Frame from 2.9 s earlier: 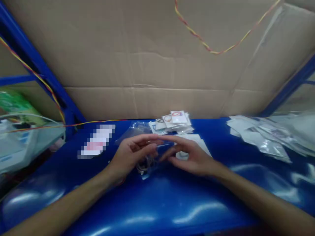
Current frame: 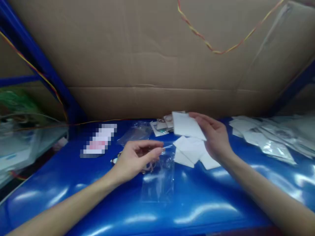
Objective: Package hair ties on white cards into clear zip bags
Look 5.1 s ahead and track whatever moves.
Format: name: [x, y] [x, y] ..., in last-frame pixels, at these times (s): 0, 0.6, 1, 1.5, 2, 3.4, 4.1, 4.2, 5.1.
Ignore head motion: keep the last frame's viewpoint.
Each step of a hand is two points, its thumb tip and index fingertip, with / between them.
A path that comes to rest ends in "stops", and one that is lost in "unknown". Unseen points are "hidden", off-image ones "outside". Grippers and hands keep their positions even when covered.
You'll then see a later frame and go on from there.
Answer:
clear zip bag: [158, 174] [159, 172] [161, 180] [159, 184] [157, 189] [162, 162] [162, 168] [164, 168] [168, 163]
white card: [188, 127] [183, 138] [180, 135] [177, 142] [175, 148] [162, 164] [162, 171] [163, 171] [168, 166]
left hand: [164, 150]/[164, 146] [165, 156]/[163, 141] [168, 164]/[168, 146] [169, 162]/[172, 154] [169, 164]/[172, 152] [163, 153]/[164, 136] [163, 155]/[166, 137] [163, 153]/[165, 134] [163, 153]/[164, 148]
right hand: [195, 119]/[189, 117] [185, 128]/[185, 126] [190, 127]/[187, 128] [182, 135]/[180, 125] [179, 140]/[175, 126] [170, 152]/[164, 145] [171, 150]/[169, 150] [173, 150]/[169, 151] [172, 147]/[169, 137]

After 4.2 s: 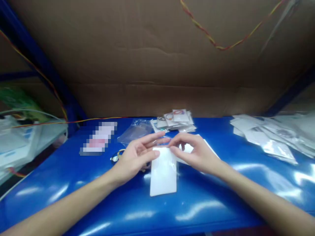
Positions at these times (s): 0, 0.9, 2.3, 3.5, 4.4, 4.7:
clear zip bag: [164, 168] [168, 163] [146, 133] [144, 136] [157, 160] [158, 178]
white card: [163, 171] [169, 166] [148, 136] [146, 138] [157, 162] [158, 181]
pink hair tie: hidden hidden [146, 162] [144, 161] [176, 137] [179, 136]
left hand: [163, 152]/[166, 133] [163, 152]/[164, 147] [138, 128]/[132, 123] [138, 131]/[132, 125] [158, 147]/[150, 141] [165, 164]/[159, 157]
right hand: [173, 149]/[170, 150] [172, 146]/[169, 135] [167, 151]/[167, 154] [159, 167]/[146, 165] [178, 133]/[174, 127] [182, 133]/[176, 124]

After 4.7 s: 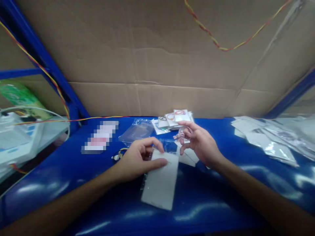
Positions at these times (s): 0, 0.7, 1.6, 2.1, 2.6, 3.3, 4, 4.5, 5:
clear zip bag: [161, 176] [162, 176] [169, 174] [169, 179] [167, 187] [164, 185] [161, 180] [162, 176] [166, 176]
white card: [161, 180] [161, 180] [169, 177] [169, 182] [166, 189] [163, 188] [161, 183] [162, 179] [166, 178]
pink hair tie: [182, 136] [179, 143] [173, 138] [170, 143] [169, 148] [169, 151] [171, 149] [168, 147] [169, 146]
left hand: [168, 163]/[162, 155] [169, 164]/[162, 157] [171, 164]/[166, 158] [172, 168]/[168, 163] [171, 168]/[166, 166] [170, 163]/[161, 155] [167, 151]/[161, 152] [165, 148]/[161, 151] [165, 149]/[163, 151]
right hand: [185, 133]/[179, 123] [176, 150]/[170, 146] [174, 141]/[174, 136] [174, 150]/[174, 144] [173, 160]/[173, 153] [172, 165]/[165, 143] [174, 170]/[165, 135] [173, 164]/[165, 134] [173, 159]/[167, 132]

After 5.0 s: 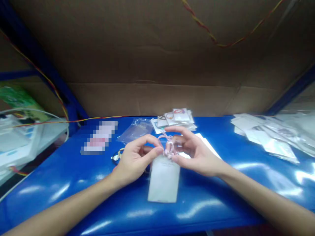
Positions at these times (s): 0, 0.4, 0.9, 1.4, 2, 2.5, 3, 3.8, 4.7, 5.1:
clear zip bag: [164, 176] [154, 178] [168, 174] [165, 173] [170, 168] [165, 177] [154, 187] [160, 170] [156, 172] [165, 169]
white card: [164, 178] [154, 181] [168, 176] [165, 174] [170, 170] [164, 180] [154, 190] [159, 173] [155, 174] [165, 171]
left hand: [163, 149]/[161, 151] [163, 148]/[162, 149] [166, 150]/[163, 151] [164, 148]/[162, 148] [167, 155]/[162, 140] [167, 155]/[164, 149] [166, 149]/[163, 149] [161, 144]/[159, 144] [161, 144]/[158, 145] [161, 144]/[155, 140]
right hand: [171, 159]/[165, 131] [169, 172]/[163, 132] [173, 160]/[167, 130] [170, 160]/[165, 139] [173, 152]/[169, 139] [173, 158]/[163, 145] [174, 166]/[164, 133] [171, 153]/[172, 144] [169, 157]/[168, 150] [171, 150]/[172, 146]

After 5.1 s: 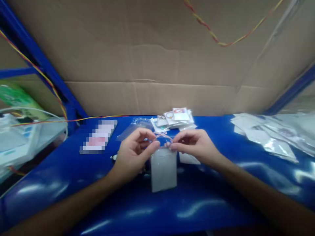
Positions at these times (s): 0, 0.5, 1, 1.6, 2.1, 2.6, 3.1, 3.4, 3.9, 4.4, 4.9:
clear zip bag: [164, 168] [166, 171] [172, 177] [181, 177] [175, 167] [169, 165] [171, 169] [177, 167] [173, 168] [167, 156] [165, 154]
white card: [164, 170] [166, 173] [172, 180] [182, 180] [176, 170] [169, 168] [171, 173] [178, 169] [174, 171] [167, 158] [165, 156]
pink hair tie: [163, 140] [159, 144] [159, 150] [162, 158] [165, 155] [164, 157] [168, 162] [172, 160] [170, 163] [165, 153] [164, 152]
left hand: [160, 143]/[154, 139] [165, 146]/[168, 149] [168, 154]/[167, 152] [170, 164]/[172, 168] [169, 163]/[164, 163] [167, 160]/[163, 150] [167, 161]/[169, 156] [166, 158]/[166, 160] [164, 153]/[164, 161] [161, 140]/[147, 128] [159, 142]/[151, 142]
right hand: [170, 148]/[172, 144] [170, 149]/[170, 149] [169, 148]/[170, 149] [171, 148]/[168, 149] [174, 145]/[173, 146] [173, 143]/[176, 147] [173, 144]/[176, 147] [174, 143]/[177, 146] [170, 149]/[169, 140] [172, 143]/[176, 122] [172, 141]/[168, 137]

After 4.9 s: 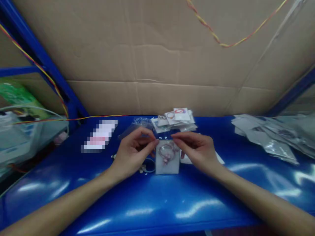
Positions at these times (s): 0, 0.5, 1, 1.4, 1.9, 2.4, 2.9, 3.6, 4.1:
clear zip bag: [167, 155] [165, 154] [165, 155] [166, 156] [166, 158] [161, 150] [155, 138] [183, 112] [183, 111]
white card: [167, 157] [165, 156] [165, 156] [166, 156] [166, 158] [161, 150] [155, 139] [183, 112] [183, 111]
pink hair tie: [167, 152] [164, 153] [164, 151] [165, 151] [165, 152] [160, 145] [152, 134] [183, 110] [182, 109]
left hand: [161, 143]/[154, 142] [162, 145]/[162, 136] [161, 141]/[160, 136] [160, 140]/[159, 144] [163, 142]/[167, 145] [158, 136]/[162, 138] [148, 127]/[150, 127] [161, 150]/[165, 141] [163, 154]/[162, 136]
right hand: [174, 142]/[171, 138] [173, 144]/[168, 136] [172, 144]/[170, 141] [172, 143]/[172, 145] [172, 142]/[177, 146] [167, 146]/[167, 152] [167, 151]/[171, 163] [191, 117]/[192, 125] [169, 158]/[165, 137]

